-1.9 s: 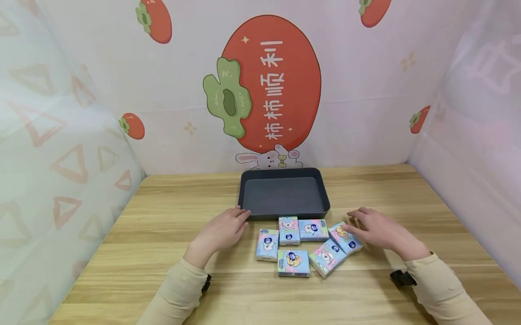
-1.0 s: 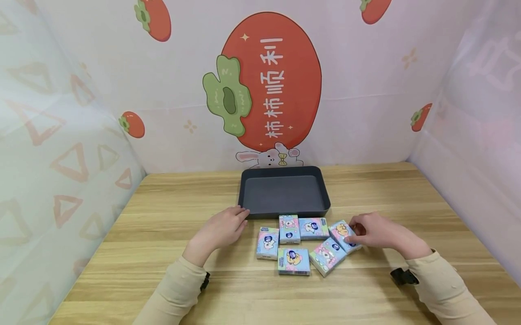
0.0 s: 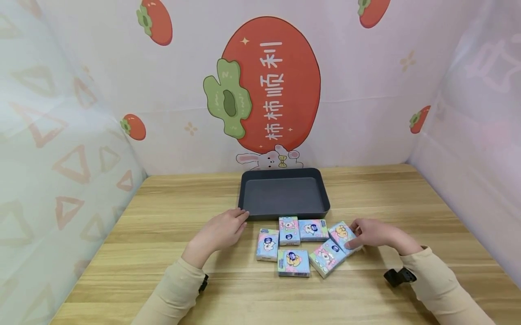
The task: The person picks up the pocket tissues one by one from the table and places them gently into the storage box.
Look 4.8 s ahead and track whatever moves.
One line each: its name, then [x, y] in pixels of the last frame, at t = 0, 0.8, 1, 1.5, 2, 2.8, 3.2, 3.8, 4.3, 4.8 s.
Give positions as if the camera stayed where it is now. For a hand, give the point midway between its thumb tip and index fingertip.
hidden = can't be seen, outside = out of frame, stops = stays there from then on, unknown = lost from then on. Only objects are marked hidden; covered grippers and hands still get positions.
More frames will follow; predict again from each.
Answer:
blue tissue pack with yellow cartoon: [345, 237] [350, 234] [351, 232] [354, 228] [355, 222] [351, 213] [344, 206] [332, 198] [322, 195] [314, 191]
right hand: [346, 241] [352, 241] [354, 238] [358, 232] [360, 222] [355, 210] [348, 204] [335, 195] [326, 191] [316, 188]

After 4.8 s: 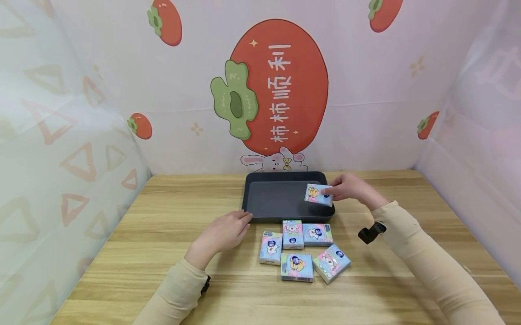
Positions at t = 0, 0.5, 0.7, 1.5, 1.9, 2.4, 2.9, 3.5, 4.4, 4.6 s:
blue tissue pack with yellow cartoon: [319, 195] [313, 192] [308, 188] [297, 184] [292, 184] [284, 184] [278, 185] [273, 185] [265, 185] [264, 185]
right hand: [322, 192] [315, 188] [311, 185] [299, 181] [294, 181] [286, 181] [280, 181] [275, 181] [269, 181] [268, 181]

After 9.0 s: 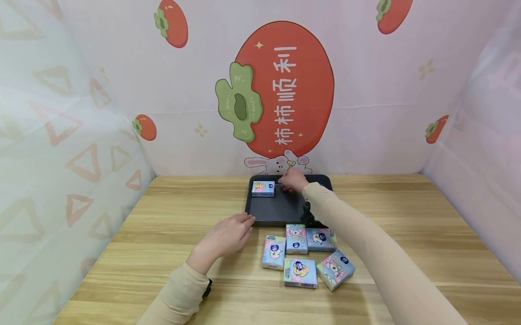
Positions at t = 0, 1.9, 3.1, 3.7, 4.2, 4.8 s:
right hand: [276, 184] [289, 196] [307, 220] [318, 234] [323, 244] [331, 248]

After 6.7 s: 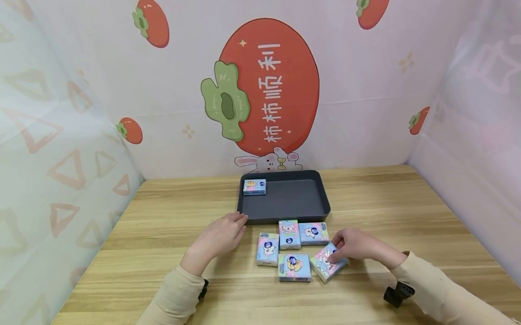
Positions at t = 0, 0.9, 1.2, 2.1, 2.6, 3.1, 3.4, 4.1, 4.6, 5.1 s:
blue tissue pack with pink cartoon: [328, 262] [329, 261] [330, 261] [331, 261] [335, 256] [334, 247] [332, 240] [324, 224] [318, 214] [310, 206]
right hand: [329, 256] [329, 256] [329, 257] [333, 254] [337, 248] [338, 240] [336, 234] [329, 219] [323, 210] [316, 201]

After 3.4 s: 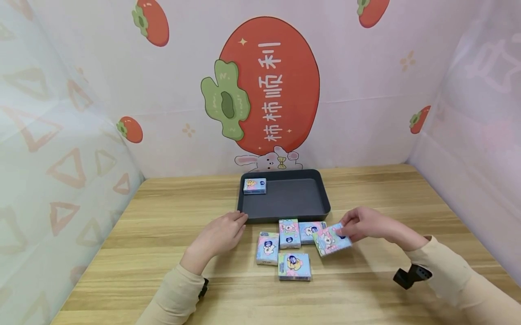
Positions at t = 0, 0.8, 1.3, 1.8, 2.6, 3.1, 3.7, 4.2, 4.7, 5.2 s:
blue tissue pack with pink cartoon: [332, 239] [325, 223] [319, 214] [311, 206] [305, 196] [303, 193] [296, 186] [292, 183] [289, 182] [285, 182]
right hand: [336, 233] [329, 218] [324, 209] [316, 201] [310, 193] [307, 189] [299, 182] [295, 180] [293, 179] [289, 177]

